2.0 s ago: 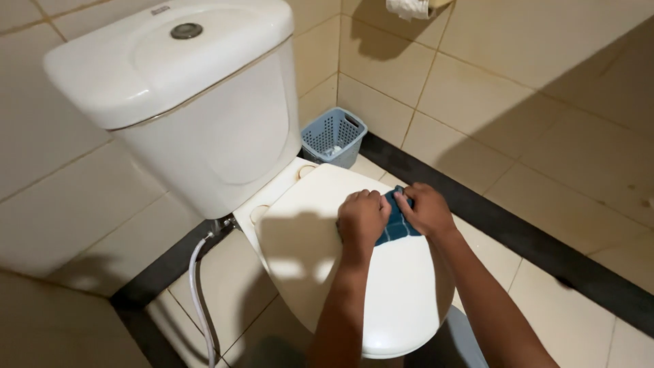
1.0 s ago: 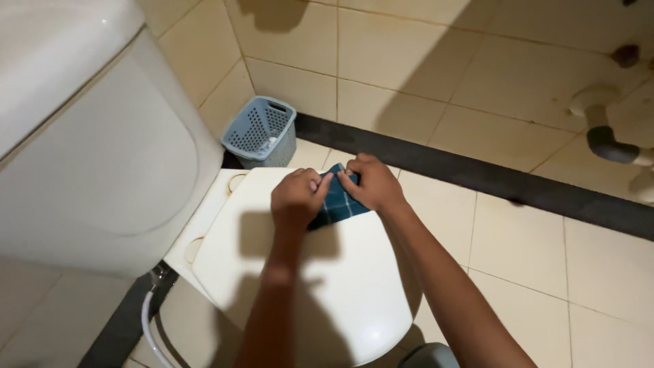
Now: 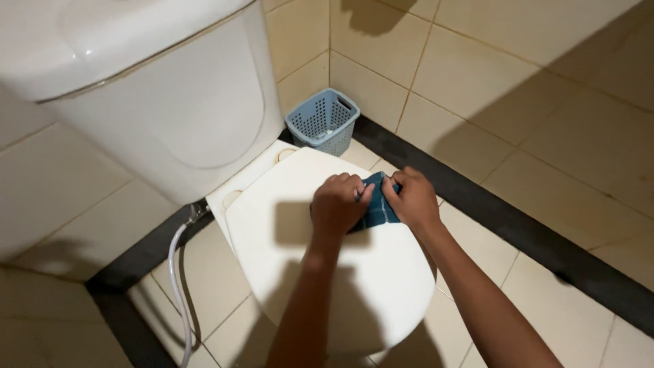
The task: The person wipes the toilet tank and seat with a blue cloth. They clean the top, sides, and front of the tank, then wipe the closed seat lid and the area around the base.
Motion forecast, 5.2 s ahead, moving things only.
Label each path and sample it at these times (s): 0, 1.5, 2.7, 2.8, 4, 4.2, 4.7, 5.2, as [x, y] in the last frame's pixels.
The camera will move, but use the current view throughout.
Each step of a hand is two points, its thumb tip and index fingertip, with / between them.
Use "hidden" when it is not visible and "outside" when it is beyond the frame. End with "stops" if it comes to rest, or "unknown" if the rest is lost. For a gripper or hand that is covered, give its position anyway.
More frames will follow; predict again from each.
blue plaid cloth: [375, 204] [386, 237] [397, 252] [397, 249] [395, 245] [394, 248] [369, 266] [365, 253]
left hand: [371, 186]/[357, 193] [377, 221]/[367, 228] [388, 238]/[379, 240] [387, 237]/[379, 239] [388, 230]/[380, 233] [386, 254]/[382, 246] [351, 265]/[348, 257] [348, 253]/[345, 244]
right hand: [384, 181]/[392, 188] [400, 212]/[403, 215] [414, 226]/[415, 232] [413, 223]/[415, 230] [404, 212]/[409, 214] [404, 219]/[408, 224] [374, 235]/[381, 242] [369, 231]/[375, 231]

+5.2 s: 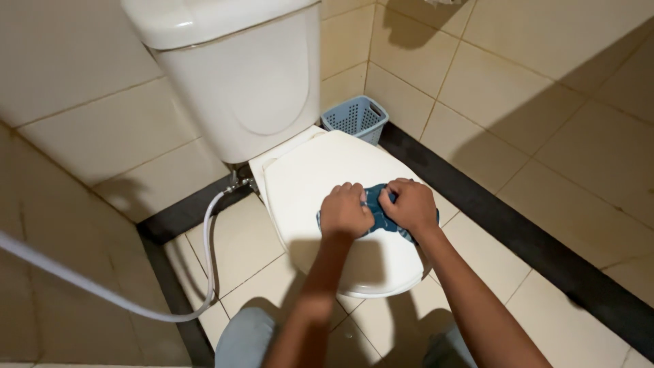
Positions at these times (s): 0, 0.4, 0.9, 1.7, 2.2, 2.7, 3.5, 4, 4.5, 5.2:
blue plaid cloth: [377, 211] [381, 224] [378, 220] [364, 220] [356, 228] [351, 218] [334, 227] [320, 213] [327, 223] [316, 186]
left hand: [363, 208]/[361, 200] [360, 220]/[359, 212] [358, 219]/[357, 211] [342, 216]/[343, 213] [338, 230]/[336, 223] [330, 214]/[329, 210] [317, 216]/[310, 220] [301, 210]/[298, 206] [311, 212]/[309, 210] [302, 175]/[305, 170]
right hand: [383, 191]/[388, 195] [384, 203]/[389, 207] [382, 198]/[389, 203] [367, 195]/[371, 200] [361, 205]/[368, 210] [353, 194]/[358, 198] [328, 210]/[338, 209] [314, 206]/[321, 199] [321, 209]/[326, 206] [318, 171]/[323, 168]

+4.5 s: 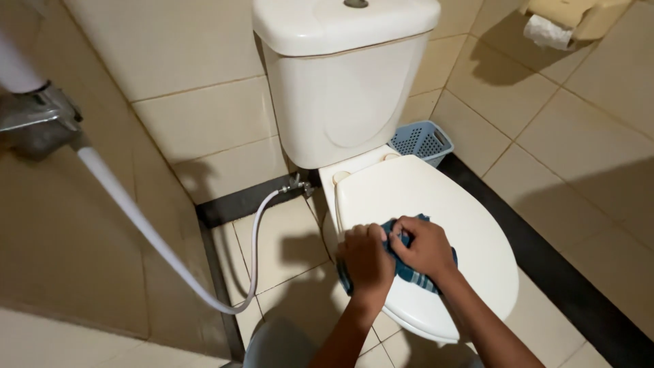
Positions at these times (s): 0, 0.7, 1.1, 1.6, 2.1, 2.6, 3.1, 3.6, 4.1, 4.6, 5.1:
blue plaid cloth: [396, 255] [386, 212] [388, 228] [384, 223] [385, 234] [401, 263] [401, 271] [421, 286] [418, 271] [421, 283] [430, 286]
left hand: [382, 240]/[381, 237] [372, 198]/[377, 194] [371, 218]/[375, 212] [366, 210]/[367, 205] [366, 228]/[369, 219] [379, 253]/[382, 250] [374, 265]/[380, 255] [400, 265]/[401, 266] [402, 251]/[403, 250] [405, 262]/[406, 263] [415, 263]/[414, 265]
right hand: [392, 238]/[397, 236] [391, 198]/[396, 196] [390, 216]/[396, 213] [385, 201]/[388, 202] [390, 213]/[394, 215] [401, 241]/[406, 244] [402, 258]/[406, 256] [424, 263]/[431, 268] [425, 253]/[428, 255] [431, 263]/[431, 266] [439, 267]/[440, 269]

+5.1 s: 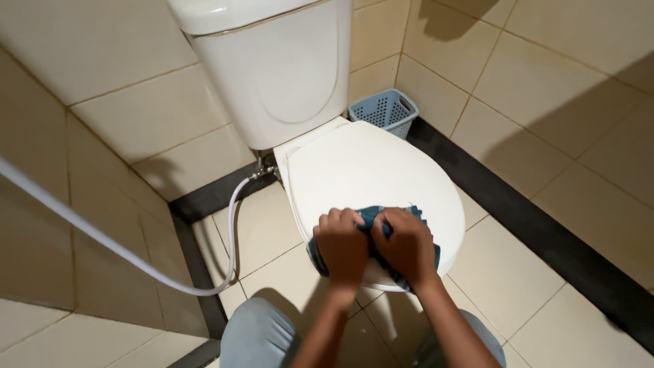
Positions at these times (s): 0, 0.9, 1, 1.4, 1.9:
blue plaid cloth: [373, 240] [387, 245] [388, 250] [398, 240] [402, 246]
left hand: [358, 221]/[358, 223] [373, 228]/[373, 228] [376, 233]/[374, 233] [383, 228]/[384, 228] [387, 234]/[389, 233]
right hand: [378, 221]/[381, 223] [395, 221]/[397, 221] [398, 224]/[400, 225] [409, 213]/[410, 213] [415, 217]/[416, 218]

